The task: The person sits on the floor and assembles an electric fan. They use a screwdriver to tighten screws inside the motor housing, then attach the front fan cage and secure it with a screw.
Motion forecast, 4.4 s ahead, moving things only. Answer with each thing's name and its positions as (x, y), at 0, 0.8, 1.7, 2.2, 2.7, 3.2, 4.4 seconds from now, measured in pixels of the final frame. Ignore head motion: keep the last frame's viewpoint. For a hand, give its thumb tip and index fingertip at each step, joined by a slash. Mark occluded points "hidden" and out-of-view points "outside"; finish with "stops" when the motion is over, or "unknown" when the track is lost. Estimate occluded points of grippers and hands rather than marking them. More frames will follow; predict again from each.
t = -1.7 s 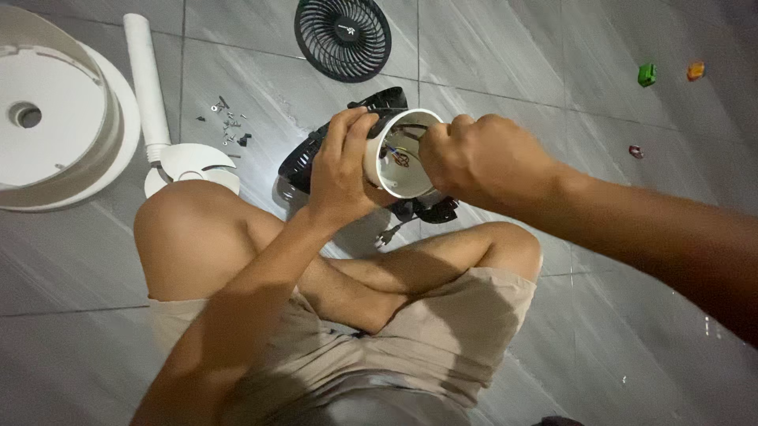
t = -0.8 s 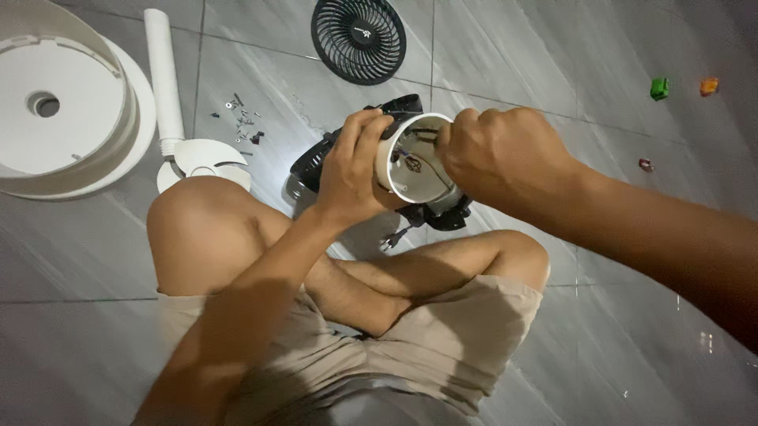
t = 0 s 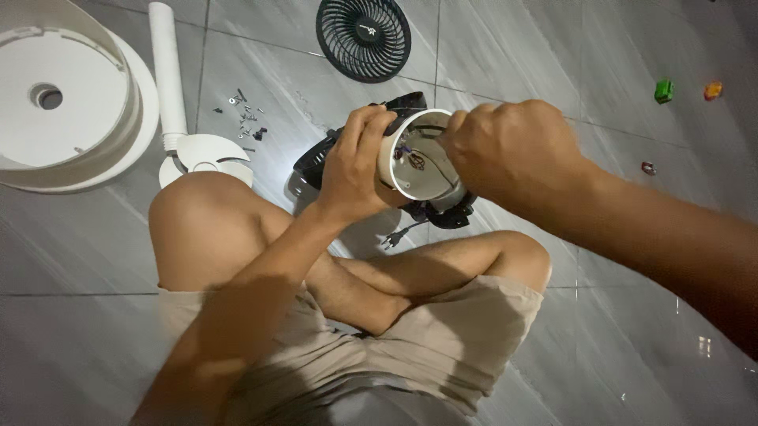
black rear fan cage: (346, 147) (345, 145) (344, 144) (344, 144) (345, 145) (367, 141) (363, 147)
black-handled screwdriver: (441, 136) (442, 137) (443, 136) (449, 140) (456, 143) (498, 157) hidden
right hand: (478, 143)/(492, 140) (467, 148)/(488, 136) (472, 151)/(490, 144) (465, 147)/(465, 134) (471, 163)/(487, 145) (491, 166)/(495, 150) (534, 179)/(527, 177)

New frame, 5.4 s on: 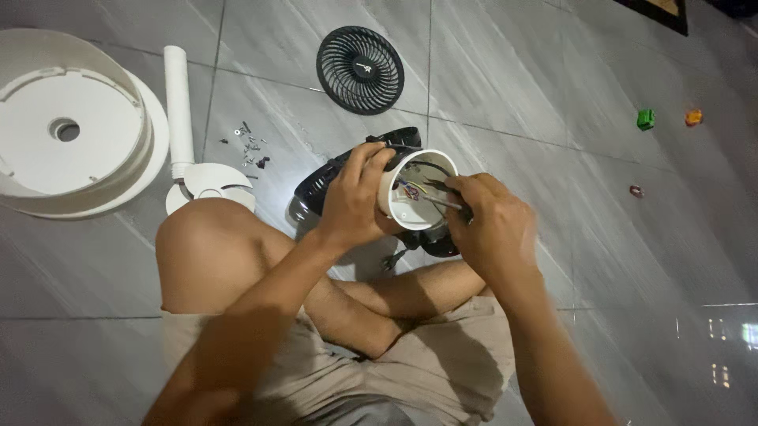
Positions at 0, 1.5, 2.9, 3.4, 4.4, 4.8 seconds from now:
black pliers: (450, 199) (432, 203) (429, 200) (432, 203) (428, 198) (434, 211)
left hand: (412, 211)/(389, 149) (416, 219)/(392, 155) (425, 223)/(395, 156) (422, 221)/(395, 156) (422, 225)/(393, 158) (418, 220)/(392, 158)
right hand: (451, 201)/(449, 182) (436, 206)/(442, 191) (436, 201)/(444, 195) (439, 208)/(444, 193) (439, 209)/(442, 202) (441, 215)/(442, 206)

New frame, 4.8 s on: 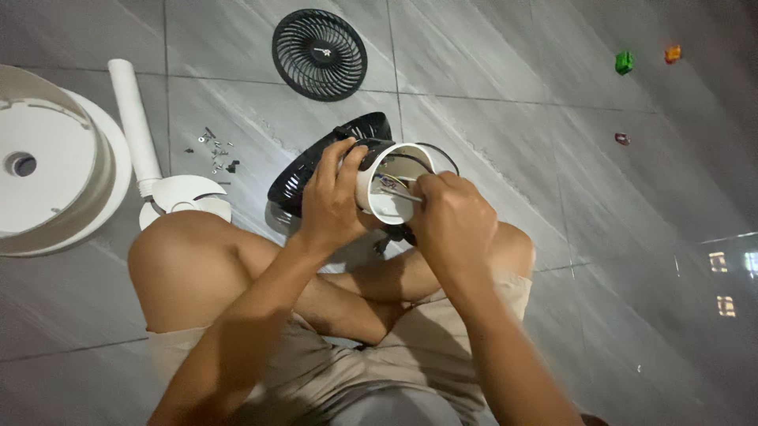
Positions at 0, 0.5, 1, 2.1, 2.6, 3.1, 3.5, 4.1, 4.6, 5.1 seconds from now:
white cylindrical motor housing: (397, 182) (379, 161) (377, 162) (391, 175) (391, 174) (392, 175) (393, 174) (392, 174) (390, 176) (386, 177)
black pliers: (411, 194) (434, 194) hidden (425, 177) (405, 176) (398, 171) (394, 169) (395, 164) stops
left hand: (397, 205)/(361, 145) (385, 189)/(345, 129) (382, 184)/(340, 128) (396, 202)/(352, 142) (391, 189)/(351, 141) (393, 188)/(353, 144) (394, 183)/(353, 145) (400, 192)/(350, 146) (382, 192)/(353, 149) (384, 187)/(353, 149)
right hand: (419, 198)/(419, 188) (424, 192)/(431, 180) (393, 197)/(395, 191) (428, 186)/(429, 175) (404, 184)/(414, 185) (396, 178)/(409, 191) (394, 175)/(408, 189) (396, 171)/(405, 184) (397, 189)/(405, 178) (391, 180)/(396, 173)

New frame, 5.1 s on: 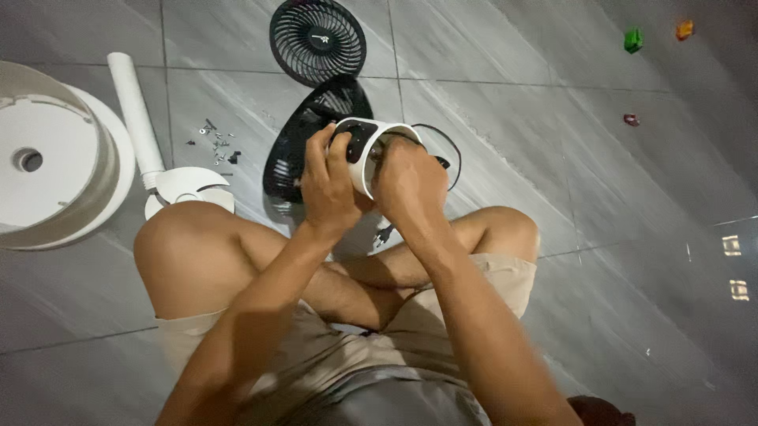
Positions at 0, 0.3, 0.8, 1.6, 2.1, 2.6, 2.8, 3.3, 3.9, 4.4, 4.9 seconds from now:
white cylindrical motor housing: (379, 157) (377, 149) (381, 150) (397, 194) (391, 201) (402, 187) (394, 178) (362, 146) (361, 170) (356, 178) (352, 171)
black rear fan cage: (310, 136) (311, 137) (304, 133) (304, 156) (286, 158) (319, 138) (310, 138) (348, 107) (362, 116) (394, 132) (393, 127)
black pliers: (383, 142) (380, 140) (400, 161) (300, 90) (243, 137) (256, 62) (394, 33) hidden hidden hidden hidden
left hand: (378, 169)/(344, 130) (373, 165)/(335, 124) (378, 165)/(334, 120) (385, 209)/(372, 151) (375, 181)/(383, 161) (371, 193)/(379, 143) (374, 195)/(361, 134) (365, 162)/(331, 108) (351, 163)/(341, 120) (361, 183)/(353, 132) (363, 184)/(353, 121)
right hand: (385, 161)/(390, 154) (383, 153)/(393, 158) (408, 172)/(405, 170) (303, 92)/(301, 91) (257, 130)/(261, 132) (263, 68)/(251, 65) (395, 48)/(387, 34) (408, 189)/(410, 182) (399, 170)/(393, 136) (375, 163)/(373, 136) (377, 163)/(372, 141)

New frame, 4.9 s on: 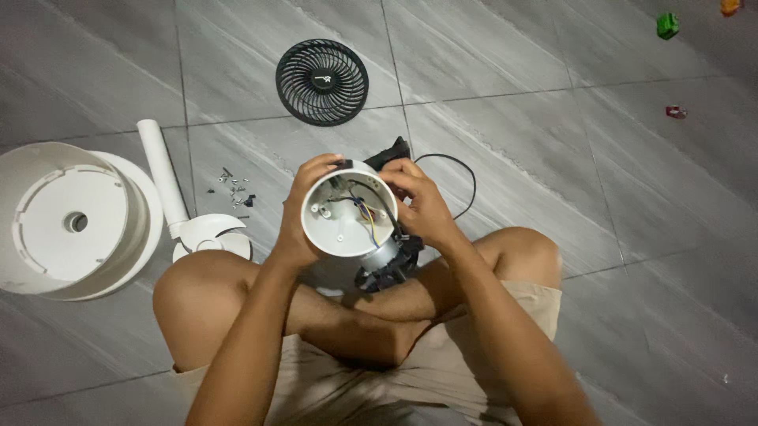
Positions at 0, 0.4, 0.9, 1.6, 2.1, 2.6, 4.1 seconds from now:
white cylindrical motor housing: (349, 211) (303, 188) (309, 212) (338, 227) (339, 227) (344, 222) (354, 200)
black rear fan cage: (385, 163) (372, 185) (380, 190) (345, 174) (259, 200) (268, 194) (335, 171)
black plastic bracket arm: hidden (388, 126) (388, 126) (289, 92) (140, 142) (225, 159) (259, 158)
left hand: (358, 224)/(336, 168) (332, 223)/(311, 157) (323, 240)/(308, 170) (334, 257)/(331, 180) (330, 265)/(323, 186) (337, 257)/(332, 175) (359, 229)/(343, 152)
right hand: (379, 198)/(371, 177) (389, 177)/(384, 153) (364, 146)/(359, 142) (338, 130)/(328, 135) (246, 136)/(252, 143) (272, 153)/(274, 153) (462, 140)/(455, 134)

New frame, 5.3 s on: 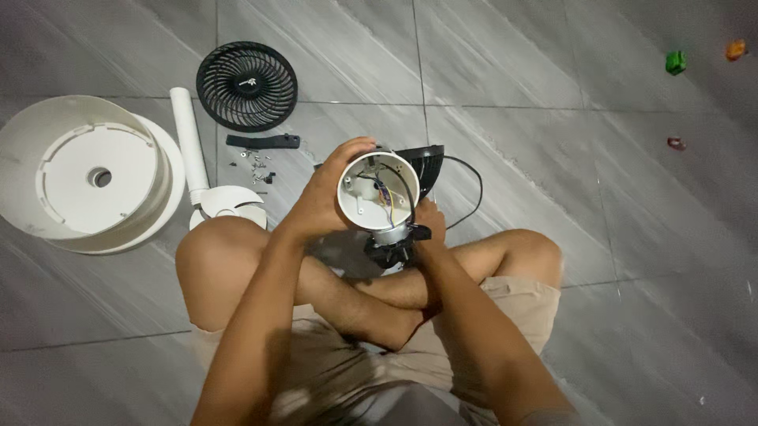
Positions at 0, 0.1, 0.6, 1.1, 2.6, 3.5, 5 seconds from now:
white cylindrical motor housing: (378, 191) (378, 186) (375, 174) (379, 179) (380, 176) (383, 172) (390, 169)
black rear fan cage: (409, 168) (409, 164) (404, 151) (406, 152) (406, 146) (396, 137) (369, 141)
black-handled screwdriver: hidden hidden (445, 230) (490, 203) (370, 191) (374, 175) hidden
left hand: (378, 219)/(371, 147) (380, 215)/(369, 144) (377, 204)/(356, 134) (377, 206)/(360, 140) (380, 209)/(359, 140) (368, 183)/(358, 138) (375, 185)/(365, 140)
right hand: (409, 212)/(411, 208) (409, 212)/(412, 209) (442, 231)/(451, 225) (488, 217)/(492, 201) (381, 199)/(388, 198) (370, 217)/(380, 206) (385, 213)/(384, 193)

